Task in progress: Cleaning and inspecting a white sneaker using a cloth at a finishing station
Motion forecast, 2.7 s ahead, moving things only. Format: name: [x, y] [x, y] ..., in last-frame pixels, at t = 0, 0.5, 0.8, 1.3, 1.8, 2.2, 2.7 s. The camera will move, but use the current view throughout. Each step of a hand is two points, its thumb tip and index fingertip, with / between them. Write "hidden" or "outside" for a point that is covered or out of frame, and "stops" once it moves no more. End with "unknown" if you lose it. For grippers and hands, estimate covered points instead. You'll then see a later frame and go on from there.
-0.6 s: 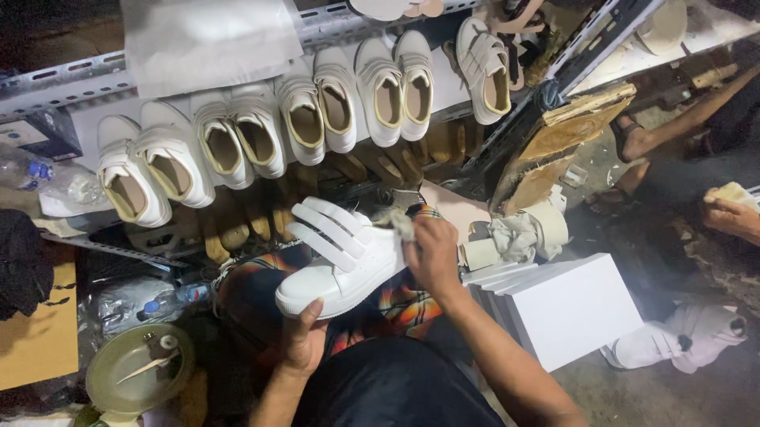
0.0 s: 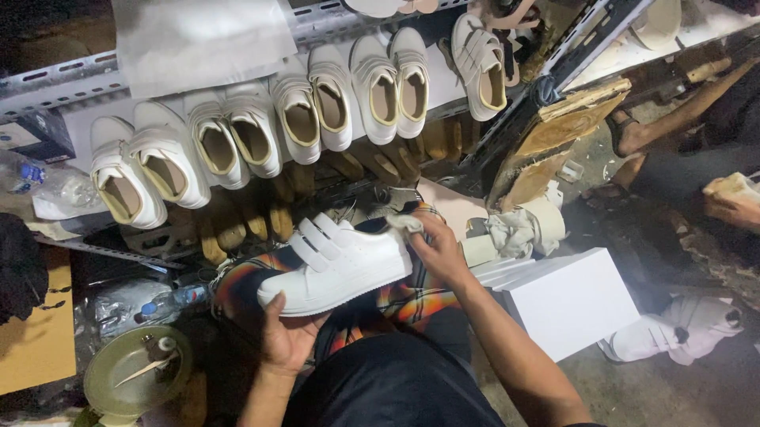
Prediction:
white sneaker with three velcro straps: [337, 266] [330, 259] [338, 261] [339, 260] [336, 252] [341, 252] [344, 250]
small off-white cleaning cloth: [405, 224] [404, 237] [408, 224] [408, 227] [378, 250] [389, 241] [354, 267]
left hand: [282, 295]/[296, 270] [269, 287]/[291, 264] [276, 286]/[301, 264] [275, 285]/[301, 262] [307, 283]/[308, 260] [318, 286]/[311, 262] [329, 284]/[317, 261]
right hand: [409, 230]/[399, 223] [409, 240]/[395, 238] [413, 230]/[400, 224] [413, 235]/[402, 222] [385, 255]/[377, 249] [388, 242]/[381, 240] [362, 282]/[352, 267]

